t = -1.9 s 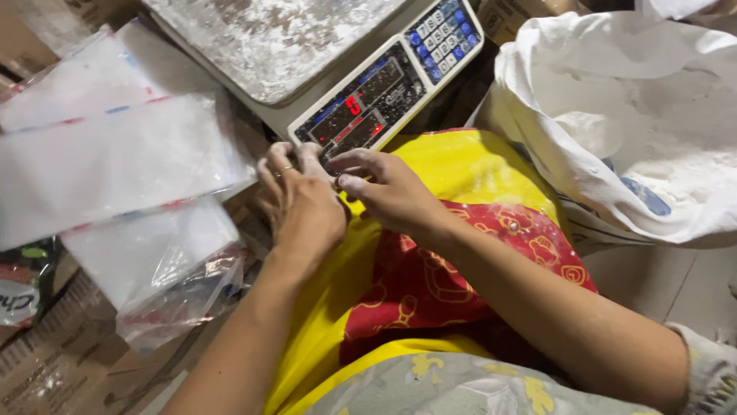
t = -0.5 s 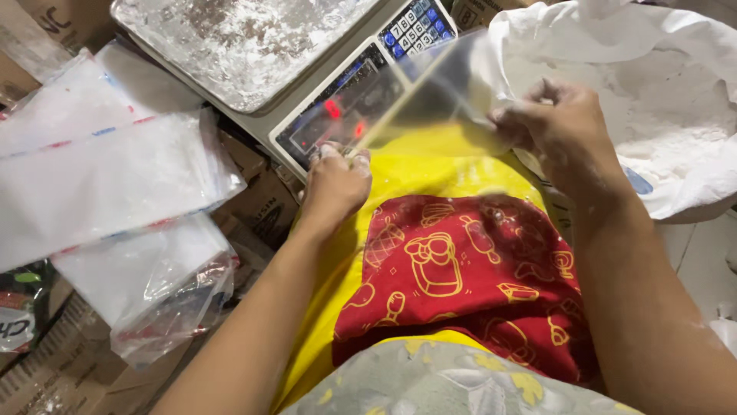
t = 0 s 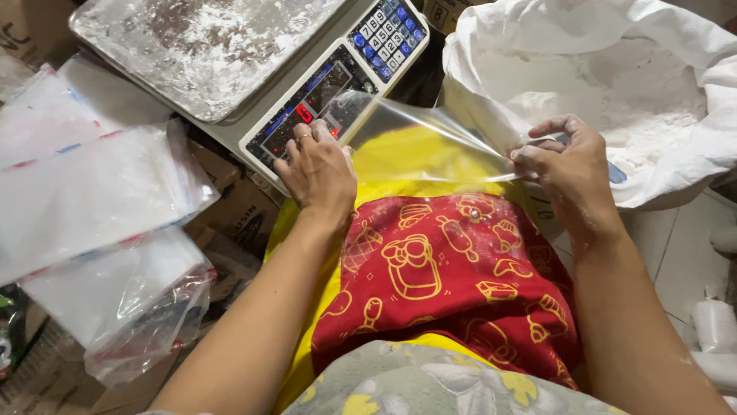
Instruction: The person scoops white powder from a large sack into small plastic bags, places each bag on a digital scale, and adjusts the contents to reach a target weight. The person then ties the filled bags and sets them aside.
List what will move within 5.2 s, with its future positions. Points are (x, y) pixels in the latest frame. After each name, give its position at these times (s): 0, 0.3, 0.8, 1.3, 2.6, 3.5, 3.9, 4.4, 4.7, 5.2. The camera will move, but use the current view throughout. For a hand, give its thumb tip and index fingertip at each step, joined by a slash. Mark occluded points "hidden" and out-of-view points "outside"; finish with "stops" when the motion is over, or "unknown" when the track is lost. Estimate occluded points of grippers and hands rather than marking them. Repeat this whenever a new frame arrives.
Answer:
clear plastic bag: (420, 144) (441, 157) (430, 163) (418, 107) (468, 98) (409, 136) stops
translucent plastic scoop: (536, 107) (536, 107) (536, 107) (536, 107) (536, 107) (536, 107) (671, 50) (662, 43) (651, 59) (596, 69)
left hand: (345, 148)/(314, 121) (354, 150)/(353, 142) (361, 163)/(359, 160) (413, 130)/(406, 134) (453, 87)/(466, 76) (522, 139)/(522, 136) (516, 149)/(518, 153) (520, 146)/(519, 152) (523, 149)/(521, 155) (528, 145)/(524, 150)
right hand: (523, 150)/(537, 132) (543, 172)/(557, 152) (521, 142)/(539, 109) (409, 119)/(414, 114) (465, 115)/(468, 75) (560, 99)/(658, 67) (595, 86)/(702, 97) (579, 81)/(684, 89) (568, 94)/(665, 114) (535, 105)/(612, 110)

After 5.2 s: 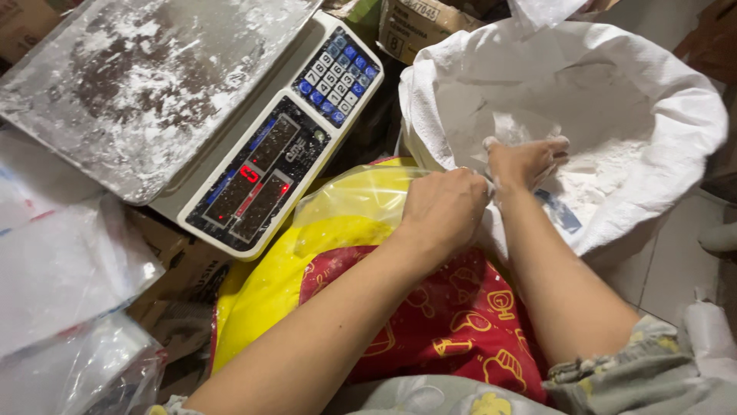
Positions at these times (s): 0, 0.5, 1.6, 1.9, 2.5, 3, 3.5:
clear plastic bag: (355, 196) (348, 213) (394, 168) (397, 153) (386, 173) (446, 144) (495, 153)
translucent plastic scoop: (524, 129) (471, 132) (476, 125) (480, 122) (545, 87) (571, 75) (551, 62)
left hand: (475, 196)/(472, 200) (449, 185)/(458, 163) (374, 141)/(395, 149) (374, 137)/(390, 134) (439, 98)/(443, 94) (498, 99)/(515, 89) (520, 100)/(538, 84)
right hand: (487, 141)/(560, 143) (456, 140)/(499, 126) (516, 130)/(510, 134) (525, 133)/(523, 135) (607, 82)/(599, 84) (620, 38)/(635, 24) (563, 34)/(629, 4)

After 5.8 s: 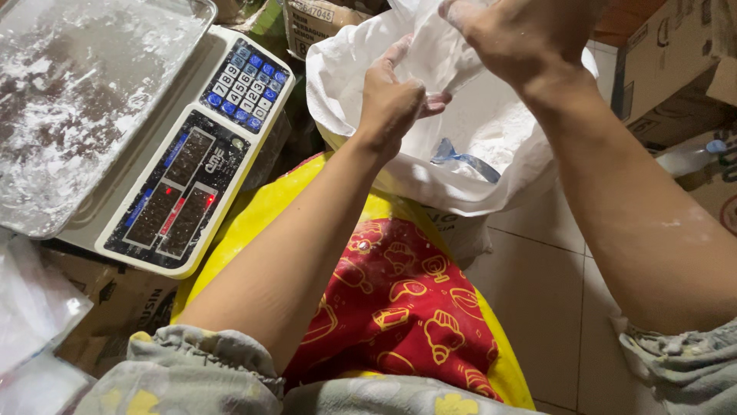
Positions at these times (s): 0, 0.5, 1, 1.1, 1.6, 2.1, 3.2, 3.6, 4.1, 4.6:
clear plastic bag: (417, 129) (419, 128) (412, 126) (409, 126) (400, 126) (375, 83) (43, 98) (32, 104) (18, 85) outside
translucent plastic scoop: (443, 52) (437, 46) (473, 43) (481, 47) hidden hidden hidden hidden hidden hidden
left hand: (418, 95)/(407, 40) (408, 97)/(400, 43) (396, 102)/(387, 45) (392, 100)/(383, 44) (385, 88)/(378, 32) (322, 12)/outside outside outside outside outside
right hand: (461, 4)/(488, 8) (446, 14)/(486, 4) (444, 18)/outside (449, 20)/outside (402, 79)/(409, 92) outside outside outside outside outside

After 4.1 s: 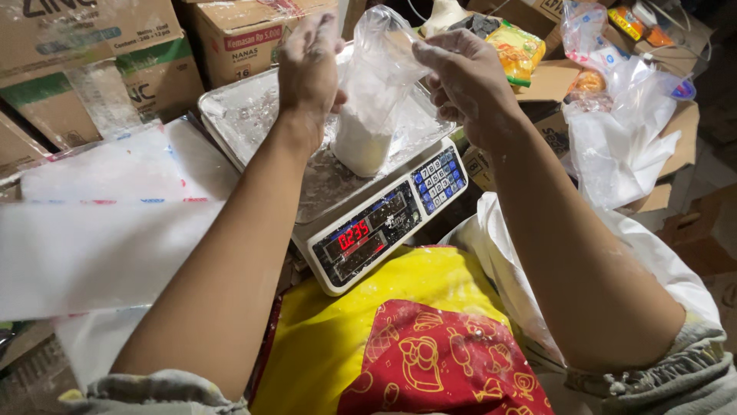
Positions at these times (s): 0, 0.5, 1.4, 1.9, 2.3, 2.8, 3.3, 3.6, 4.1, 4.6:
blue plastic spoon: (603, 316) (603, 316) (603, 316) (614, 302) (587, 311) (626, 262) (589, 205) (559, 152) (458, 50) (428, 61)
left hand: (322, 21)/(324, 16) (318, 113)/(327, 104) (568, 321)/(581, 297) (551, 310)/(553, 296) (550, 315)/(551, 318) (549, 290)/(560, 273) (504, 246)/(509, 229) (471, 211)/(477, 194) (392, 136)/(336, 70) (398, 124)/(336, 59)
right hand: (415, 47)/(423, 48) (441, 75)/(453, 75) (606, 314)/(610, 309) (649, 317)/(637, 318) (603, 319)/(588, 319) (654, 279)/(640, 292) (627, 222)/(610, 234) (607, 168)/(597, 188) (519, 47)/(518, 52) (457, 38)/(478, 23)

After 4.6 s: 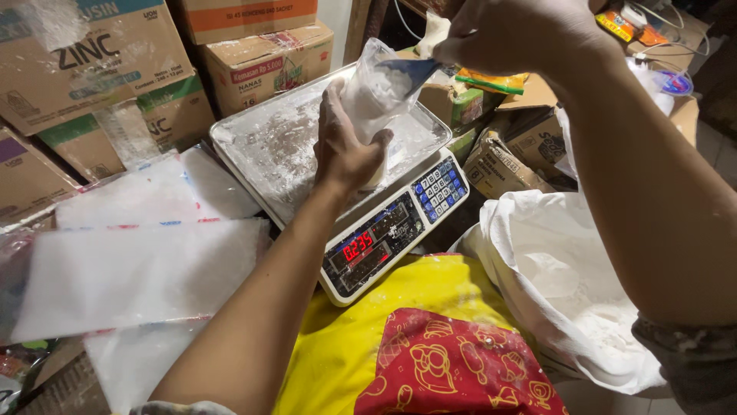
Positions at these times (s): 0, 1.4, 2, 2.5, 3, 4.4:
blue plastic spoon: (412, 74) (445, 66) (464, 80) (545, 117) (662, 251) (682, 292)
left hand: (393, 134)/(333, 79) (333, 138)/(313, 89) (364, 127)/(344, 89) (451, 150)/(461, 108) (543, 204)/(564, 178) (462, 158)/(478, 135)
right hand: (439, 52)/(458, 37) (511, 63)/(511, 70) (523, 79)/(517, 92) (581, 129)/(572, 140) (720, 271)/(706, 271) (497, 174)/(480, 157)

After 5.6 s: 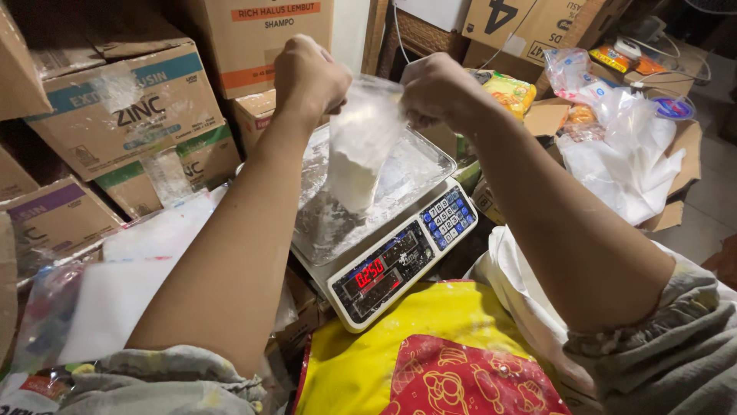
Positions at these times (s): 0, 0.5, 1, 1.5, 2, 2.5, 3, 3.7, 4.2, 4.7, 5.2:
clear plastic bag: (362, 148) (364, 155) (362, 150) (364, 172) (363, 198) (374, 186) (371, 174) (352, 188) (353, 198) (357, 185) (352, 212)
left hand: (332, 72)/(333, 73) (333, 83)/(344, 85) (317, 55)/(326, 63) (369, 95)/(363, 82) (385, 150)/(368, 127) (394, 125)/(393, 136) (393, 93)/(395, 120) (389, 119)/(393, 134) (381, 152)/(388, 167) (378, 118)/(373, 148) (394, 143)/(398, 166)
right hand: (409, 106)/(403, 103) (408, 110)/(391, 109) (411, 80)/(404, 76) (364, 147)/(360, 140) (364, 115)/(356, 114) (409, 80)/(397, 96) (419, 98)/(407, 84) (374, 102)/(369, 111) (368, 106)/(365, 91) (382, 107)/(374, 114) (418, 97)/(415, 100)

